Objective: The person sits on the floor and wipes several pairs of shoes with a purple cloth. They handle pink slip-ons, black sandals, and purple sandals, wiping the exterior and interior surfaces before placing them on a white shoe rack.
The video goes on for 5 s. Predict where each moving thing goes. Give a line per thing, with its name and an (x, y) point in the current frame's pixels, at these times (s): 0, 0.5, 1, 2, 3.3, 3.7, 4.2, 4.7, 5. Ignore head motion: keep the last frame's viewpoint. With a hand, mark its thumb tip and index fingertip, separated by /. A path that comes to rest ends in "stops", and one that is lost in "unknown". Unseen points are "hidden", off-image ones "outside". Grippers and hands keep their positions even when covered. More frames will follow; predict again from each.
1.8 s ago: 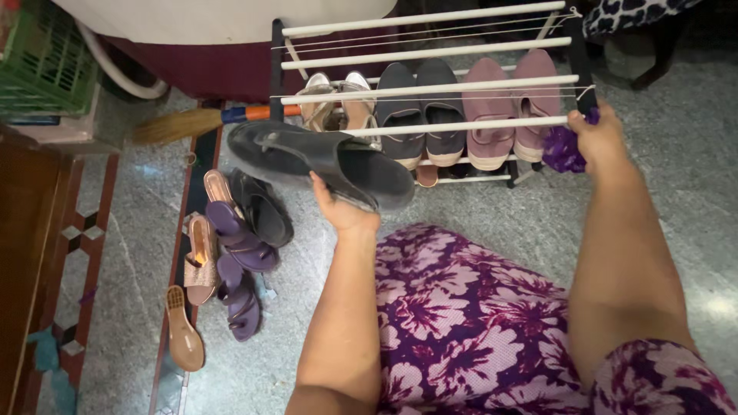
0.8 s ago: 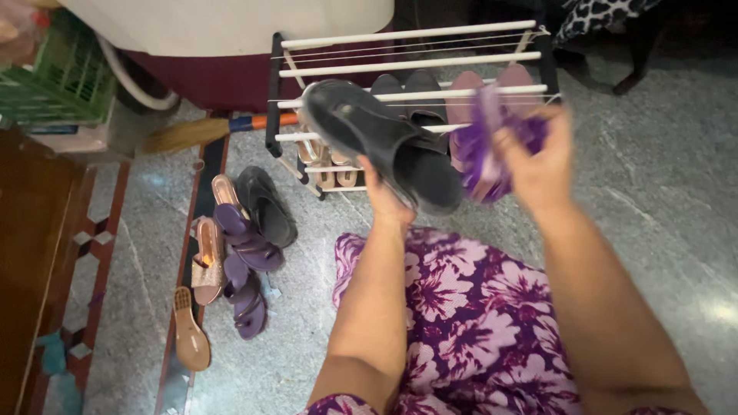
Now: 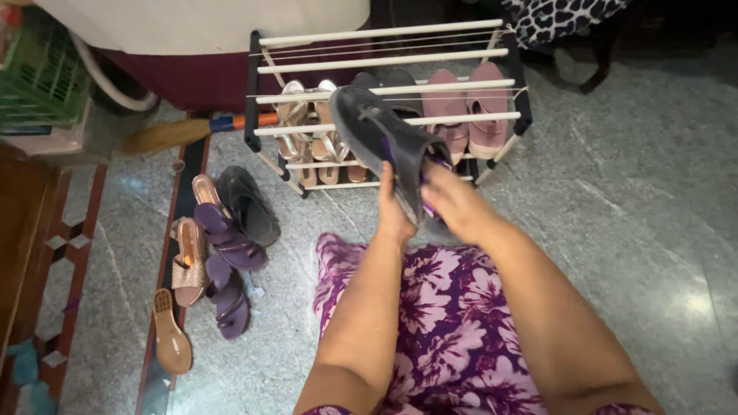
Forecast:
black thong sandal: (390, 152) (444, 177) (387, 143) (369, 147) (441, 173) (400, 152) (446, 207) (445, 212) (447, 195)
purple cloth: (424, 184) (425, 151) (431, 170) (401, 192) (493, 141) (457, 195) (460, 154) (476, 164) (508, 134)
left hand: (385, 164)/(421, 157) (427, 183)/(455, 178) (368, 156)/(411, 146) (346, 165)/(385, 150) (415, 177)/(444, 181) (378, 158)/(416, 152) (438, 191)/(446, 179) (442, 205)/(447, 192) (429, 195)/(447, 192)
right hand: (433, 193)/(428, 167) (427, 164)/(423, 128) (425, 193)/(422, 164) (403, 206)/(397, 183) (507, 153)/(494, 130) (476, 195)/(455, 190) (468, 171)/(460, 160) (485, 153)/(489, 140) (508, 145)/(504, 127)

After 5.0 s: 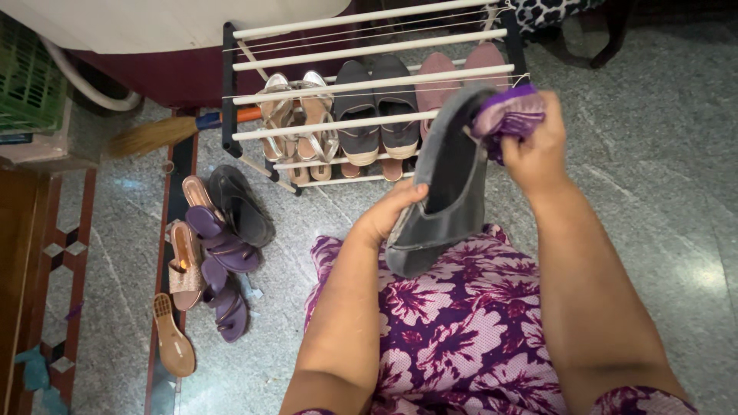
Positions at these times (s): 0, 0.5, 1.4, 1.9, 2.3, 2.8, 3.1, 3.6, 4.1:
black thong sandal: (445, 184) (409, 157) (399, 151) (435, 186) (415, 162) (382, 136) (412, 148) (363, 132) (426, 158)
purple cloth: (507, 118) (468, 157) (454, 112) (461, 117) (433, 130) (459, 171) (432, 138) (421, 167) (475, 141)
left hand: (425, 186)/(445, 180) (378, 164)/(409, 159) (366, 155)/(407, 145) (414, 177)/(437, 175) (400, 167)/(421, 159) (365, 145)/(396, 134) (404, 153)/(400, 128) (347, 148)/(358, 130) (388, 153)/(432, 150)
right hand: (508, 129)/(503, 110) (486, 163)/(474, 151) (458, 164)/(443, 152) (455, 155)/(452, 126) (427, 183)/(434, 128) (461, 181)/(469, 170) (434, 171)/(433, 156) (413, 220)/(401, 211) (497, 155)/(484, 143)

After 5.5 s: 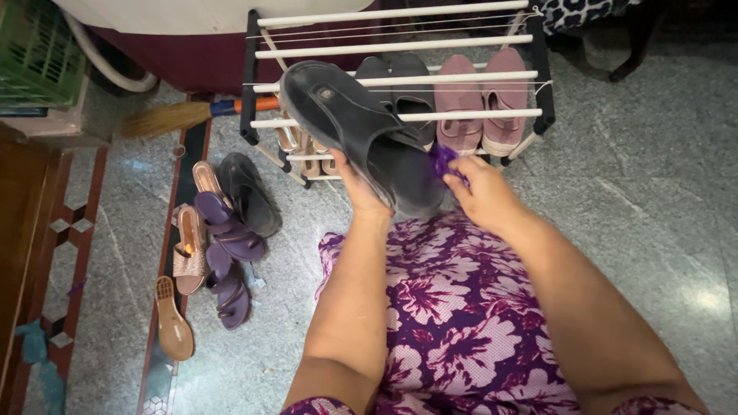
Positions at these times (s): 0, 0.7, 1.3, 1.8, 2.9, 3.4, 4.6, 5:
black thong sandal: (362, 138) (437, 144) (429, 150) (361, 127) (457, 129) (475, 155) (436, 137) (414, 124)
purple cloth: (444, 163) (424, 151) (436, 138) (415, 191) (520, 147) (493, 146) (493, 133) (453, 160)
left hand: (330, 150)/(365, 122) (405, 157)/(443, 152) (394, 155)/(430, 144) (339, 141)/(375, 126) (441, 158)/(423, 147) (469, 190)/(450, 168) (417, 146)/(410, 132) (393, 143)/(389, 130)
right hand: (448, 177)/(451, 166) (441, 185)/(429, 158) (425, 182)/(423, 148) (433, 210)/(434, 196) (507, 133)/(520, 122) (472, 148)/(485, 145) (502, 120)/(514, 110) (432, 200)/(419, 184)

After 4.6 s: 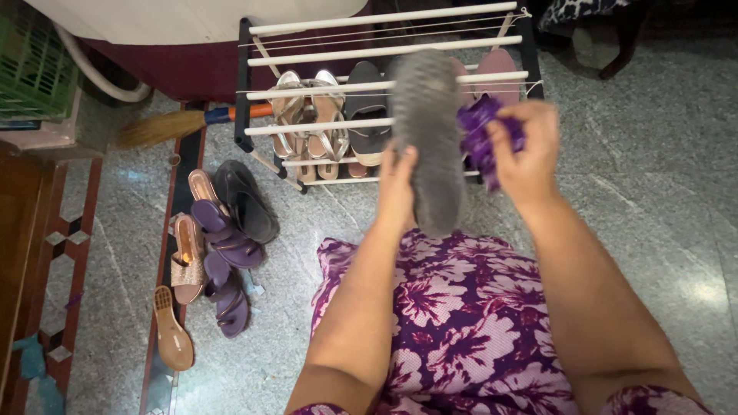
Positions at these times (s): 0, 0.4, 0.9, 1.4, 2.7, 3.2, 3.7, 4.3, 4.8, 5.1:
black thong sandal: (429, 141) (407, 128) (360, 134) (403, 87) (322, 67) (338, 69) stops
black thong sandal: (247, 202) (247, 202) (247, 202) (247, 202) (247, 202) (247, 202) (247, 202) (247, 202) (250, 173) (268, 181)
purple cloth: (484, 136) (446, 163) (492, 171) (426, 192) (403, 207) (385, 179) (310, 256) (349, 235) stops
left hand: (410, 149)/(404, 136) (387, 147)/(383, 134) (331, 142)/(331, 126) (373, 158)/(359, 147) (310, 115)/(286, 113) (242, 261)/(246, 258) (255, 235)/(253, 231) (277, 180)/(266, 176) (273, 181)/(283, 187) (313, 216)/(310, 217)
right hand: (493, 123)/(505, 114) (426, 203)/(413, 187) (424, 213)/(413, 165) (445, 146)/(425, 155) (397, 188)/(400, 173) (397, 154)/(405, 152) (317, 263)/(307, 250) (328, 273)/(312, 256) (324, 261)/(313, 254) (324, 260)/(312, 250)

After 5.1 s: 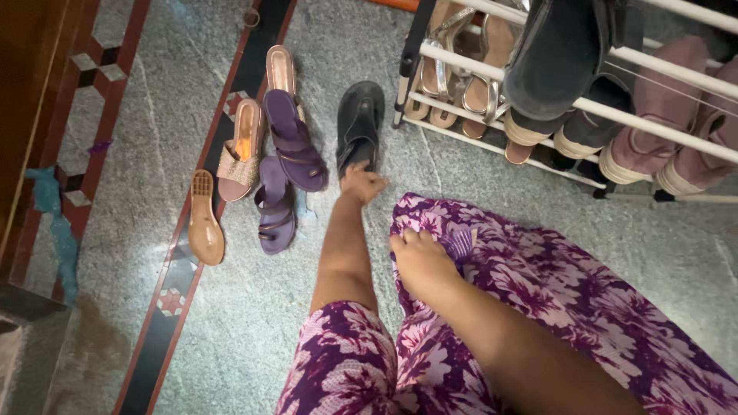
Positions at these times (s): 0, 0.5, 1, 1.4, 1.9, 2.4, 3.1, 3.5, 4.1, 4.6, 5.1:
black thong sandal: (360, 129) (348, 152) (375, 204) outside outside outside outside (691, 151) outside outside outside
purple cloth: (457, 242) (458, 241) (428, 228) outside outside outside outside (721, 285) outside outside outside
left hand: (386, 182)/(379, 179) (349, 168)/(342, 159) (350, 245)/(344, 230) (611, 326)/(594, 318) outside (668, 247)/(676, 203) (657, 227)/(660, 189) (601, 166)/(598, 132) (679, 246)/(712, 185) (692, 215)/(674, 135) (705, 285)/outside
right hand: (410, 263)/(398, 244) (410, 247)/(402, 232) (444, 224)/(450, 215) outside outside outside outside (731, 321)/(734, 295) outside outside outside

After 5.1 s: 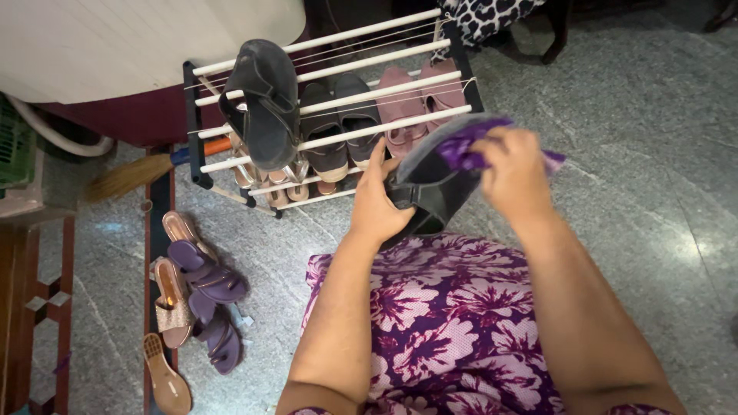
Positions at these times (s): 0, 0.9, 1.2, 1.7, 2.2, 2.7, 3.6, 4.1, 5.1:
black thong sandal: (441, 179) (425, 214) (395, 178) (435, 220) (403, 163) (422, 198) (398, 171) (406, 175) (355, 139)
purple cloth: (479, 144) (442, 181) (493, 176) (447, 176) (436, 175) (476, 156) (436, 202) (484, 152) (511, 172)
left hand: (414, 203)/(380, 138) (394, 189)/(397, 180) (368, 175)/(372, 167) (413, 185)/(404, 168) (391, 169)/(390, 161) (413, 169)/(410, 182) (413, 183)/(392, 174) (430, 210)/(433, 205) (332, 161)/(364, 144)
right hand: (487, 166)/(475, 150) (470, 210)/(445, 205) (519, 191)/(503, 177) (446, 207)/(450, 180) (443, 205)/(445, 177) (487, 171)/(491, 136) (453, 229)/(440, 207) (495, 155)/(495, 132) (544, 147)/(517, 142)

